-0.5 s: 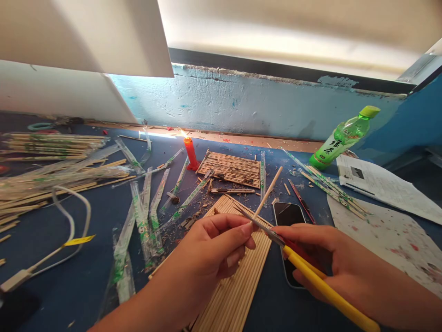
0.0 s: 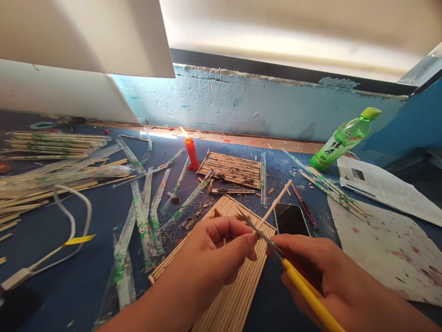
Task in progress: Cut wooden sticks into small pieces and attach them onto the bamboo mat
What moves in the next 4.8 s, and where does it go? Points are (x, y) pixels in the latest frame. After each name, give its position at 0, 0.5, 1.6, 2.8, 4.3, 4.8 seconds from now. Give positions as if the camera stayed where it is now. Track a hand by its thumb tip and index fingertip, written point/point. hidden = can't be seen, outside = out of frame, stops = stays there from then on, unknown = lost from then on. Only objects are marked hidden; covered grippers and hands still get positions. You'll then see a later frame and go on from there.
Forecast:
scissors with yellow and red handles: (287, 266) (287, 262) (287, 264) (287, 264) (336, 204) (336, 204)
wooden stick: (273, 207) (271, 203) (274, 204) (272, 204) (278, 213) (269, 240)
left hand: (264, 236)/(255, 249) (258, 225)/(257, 256) (259, 227)/(254, 251) (258, 227)/(254, 255) (258, 234)/(255, 248) (255, 245)/(255, 260)
right hand: (280, 279)/(262, 265) (277, 278)/(257, 259) (278, 278)/(249, 246) (277, 275)/(264, 270) (315, 198)/(320, 174) (285, 246)/(272, 239)

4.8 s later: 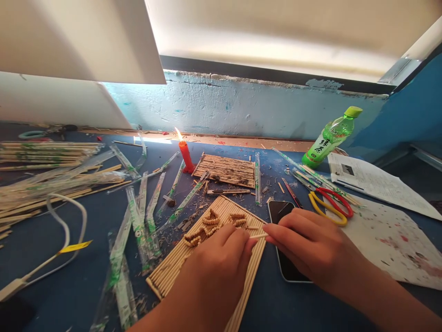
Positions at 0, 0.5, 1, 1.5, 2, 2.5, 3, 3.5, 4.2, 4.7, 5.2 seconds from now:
wooden stick: (262, 235) (259, 233) (258, 231) (264, 234) (261, 248) (268, 241) (373, 222) (378, 226) (376, 228) (362, 226) (269, 236)
short wooden stick piece: hidden hidden hidden hidden hidden hidden (263, 266) (263, 262) (262, 251) (263, 251) (260, 259)
left hand: (249, 240)/(250, 255) (243, 242)/(246, 253) (243, 237)/(246, 243) (251, 224)/(260, 251) (262, 234)/(260, 269) (261, 236)/(265, 258) (280, 253)/(275, 276) (275, 252)/(272, 266) (276, 246)/(269, 265) (273, 247)/(273, 265) (269, 236)/(271, 261)
right hand: (278, 239)/(265, 234) (274, 242)/(256, 234) (272, 244)/(256, 231) (274, 238)/(268, 239) (270, 248)/(264, 249) (285, 239)/(273, 246) (361, 223)/(357, 236) (356, 228)/(352, 236) (355, 233)/(352, 241) (347, 227)/(342, 234) (261, 241)/(266, 245)

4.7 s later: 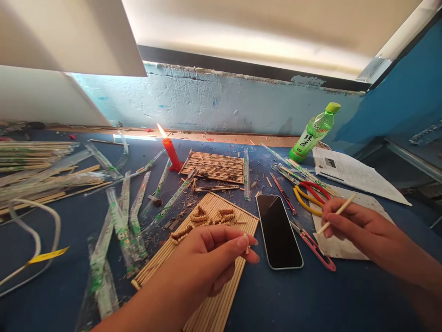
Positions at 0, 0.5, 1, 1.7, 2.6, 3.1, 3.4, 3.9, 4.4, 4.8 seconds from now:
scissors with yellow and red handles: (309, 192) (309, 192) (309, 192) (309, 192) (301, 189) (303, 182) (291, 199) (257, 245) stops
wooden stick: (337, 213) (252, 229) (252, 224) (252, 221) (242, 210) (238, 200) (234, 191) (243, 195) (246, 198) (241, 197)
short wooden stick piece: (247, 243) (244, 251) (244, 255) (246, 241) hidden hidden hidden hidden hidden hidden
left hand: (255, 239)/(256, 256) (252, 229)/(256, 253) (254, 235)/(256, 250) (256, 241)/(256, 250) (250, 233)/(241, 242) (239, 224)/(236, 230) (230, 218)/(231, 224) (229, 224)/(234, 232) (224, 226)/(233, 234) (221, 229)/(231, 237)
right hand: (324, 216)/(320, 222) (244, 234)/(249, 238) (242, 227)/(248, 233) (242, 232)/(249, 232) (303, 189)/(300, 184) (298, 196)/(293, 175) unknown

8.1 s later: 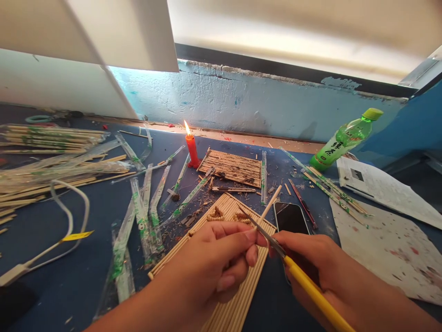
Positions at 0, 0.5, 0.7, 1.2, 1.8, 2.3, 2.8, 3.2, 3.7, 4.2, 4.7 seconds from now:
scissors with yellow and red handles: (290, 263) (290, 264) (289, 266) (287, 263) (288, 267) (313, 256) (320, 188) (336, 193) stops
wooden stick: (269, 206) (276, 211) (276, 212) (272, 207) (275, 213) (275, 202) (264, 204) (274, 215) (277, 231) (281, 224) (272, 250)
left hand: (260, 236)/(260, 258) (261, 233)/(257, 254) (262, 233)/(255, 254) (263, 231)/(265, 251) (268, 237)/(267, 261) (267, 232)/(268, 257) (257, 226)/(263, 247) (266, 231)/(263, 256) (261, 239)/(260, 262) (262, 240)/(255, 270) (268, 232)/(286, 280)
right hand: (280, 279)/(274, 287) (279, 286)/(255, 248) (281, 286)/(254, 256) (279, 277)/(256, 263) (277, 285)/(253, 263) (290, 270)/(270, 236) (322, 192)/(318, 178) (301, 212)/(298, 185) (290, 234)/(282, 230) (295, 237)/(288, 244) (288, 245)/(273, 252)

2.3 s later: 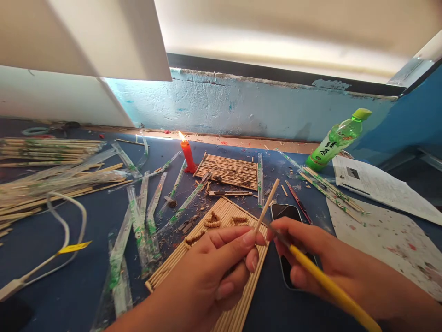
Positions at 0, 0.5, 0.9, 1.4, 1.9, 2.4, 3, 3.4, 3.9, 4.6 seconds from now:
scissors with yellow and red handles: (303, 258) (315, 188) (324, 194) stops
wooden stick: (267, 206) (257, 208) (267, 218) (271, 234) (275, 227) (266, 254) (267, 251) (269, 254) (266, 253) (275, 240)
short wooden stick piece: hidden hidden hidden hidden hidden (244, 277) (246, 281) (246, 287) (245, 281) hidden
left hand: (259, 236)/(260, 262) (250, 231)/(257, 251) (260, 235)/(258, 260) (256, 243)/(256, 267) (256, 244)/(250, 275) (261, 236)/(280, 283) (267, 237)/(280, 280) (264, 245)/(286, 296) (258, 241)/(285, 286) (263, 238)/(268, 284)
right hand: (284, 273)/(265, 239) (317, 192)/(313, 179) (294, 214)/(290, 188) (284, 236)/(276, 233) (289, 240)/(282, 246) (282, 248)/(267, 256) (281, 248)/(263, 249) (282, 250)/(267, 256) (281, 249)/(265, 253) (304, 206)/(297, 210)

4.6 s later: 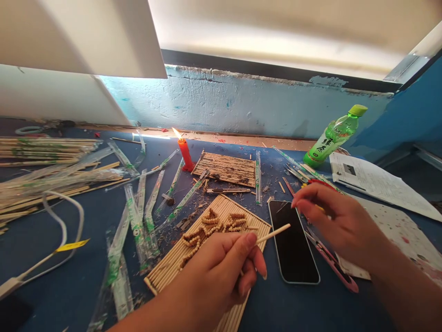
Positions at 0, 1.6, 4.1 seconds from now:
scissors with yellow and red handles: (311, 182) hidden (275, 250)
wooden stick: (271, 234) (269, 224) (256, 212)
left hand: (259, 233)/(264, 277) (251, 224)/(259, 265) (255, 206)/(249, 227)

